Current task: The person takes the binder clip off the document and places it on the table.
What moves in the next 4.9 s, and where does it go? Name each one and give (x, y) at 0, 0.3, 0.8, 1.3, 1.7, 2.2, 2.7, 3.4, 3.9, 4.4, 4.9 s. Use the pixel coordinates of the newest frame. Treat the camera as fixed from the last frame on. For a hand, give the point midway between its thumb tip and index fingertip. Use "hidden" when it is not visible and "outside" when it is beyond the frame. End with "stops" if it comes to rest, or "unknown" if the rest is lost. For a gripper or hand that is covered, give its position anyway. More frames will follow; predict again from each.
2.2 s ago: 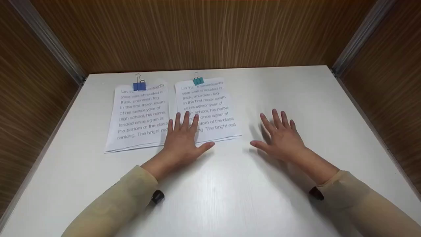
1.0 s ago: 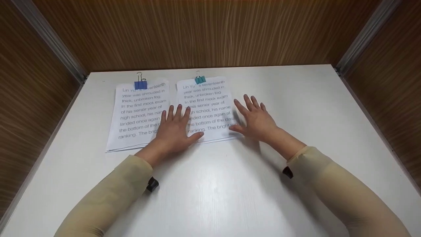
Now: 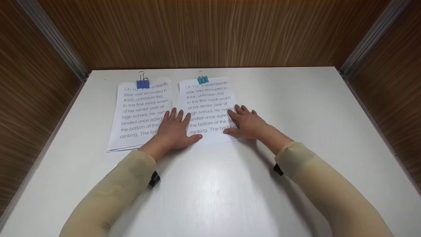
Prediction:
stack of printed white pages: (210, 109) (210, 109) (210, 109) (214, 113) (217, 116) (223, 122) (228, 129) (232, 136) (235, 142) stops
teal binder clip: (203, 80) (203, 80) (204, 80) (208, 83) (212, 85) (218, 90) (224, 94) (229, 100) (231, 104) stops

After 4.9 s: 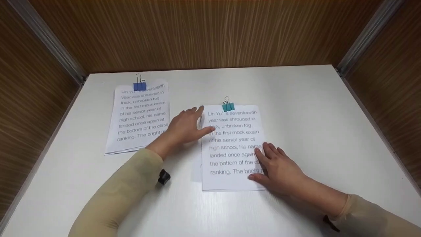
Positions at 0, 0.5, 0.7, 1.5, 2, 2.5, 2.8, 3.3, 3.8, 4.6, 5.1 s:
teal binder clip: (228, 107) (228, 107) (228, 107) (228, 107) (228, 107) (228, 106) (228, 106) (230, 102) (230, 99) (236, 99) (238, 99)
left hand: (212, 116) (215, 110) (216, 111) (214, 114) (216, 114) (217, 113) (216, 113) (216, 110) (215, 108) (218, 109) (219, 110)

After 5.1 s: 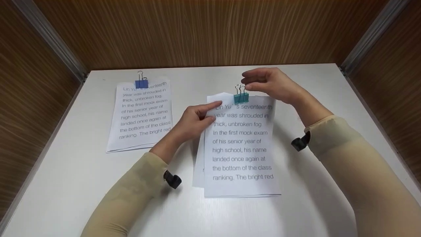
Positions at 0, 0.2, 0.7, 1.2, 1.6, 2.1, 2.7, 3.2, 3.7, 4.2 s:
teal binder clip: (241, 98) (242, 98) (243, 98) (244, 98) (245, 99) (245, 97) (250, 85) (267, 82) (286, 87) (297, 98)
right hand: (247, 81) (245, 82) (246, 85) (246, 86) (245, 87) (245, 86) (252, 73) (270, 70) (290, 74) (301, 89)

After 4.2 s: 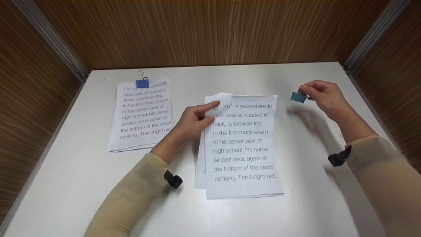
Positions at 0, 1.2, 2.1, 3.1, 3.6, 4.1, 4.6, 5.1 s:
teal binder clip: (299, 97) (299, 111) stops
left hand: (221, 109) (221, 109) (220, 109) (219, 109) (217, 115) (222, 146) (222, 157) (223, 157)
right hand: (303, 88) (304, 101) (304, 98) (289, 105) (272, 127) (261, 149) (261, 159) (261, 159)

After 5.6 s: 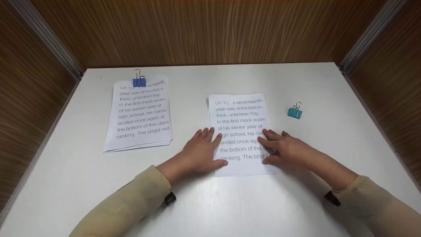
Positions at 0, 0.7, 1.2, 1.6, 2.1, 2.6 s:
stack of printed white pages: (241, 132) (250, 119) (253, 112) stops
left hand: (228, 146) (237, 131) (240, 123) unknown
right hand: (265, 148) (272, 132) (275, 122) (275, 120) (276, 119) (266, 112)

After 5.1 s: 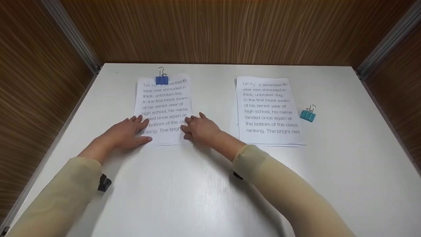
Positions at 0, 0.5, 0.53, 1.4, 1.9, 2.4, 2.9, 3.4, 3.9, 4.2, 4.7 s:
printed pages with blue binder clip: (164, 110) (175, 112) (175, 113) (187, 119) (192, 123) (194, 126) stops
right hand: (189, 133) (198, 137) (199, 137) (213, 145) (218, 150) (221, 154) stops

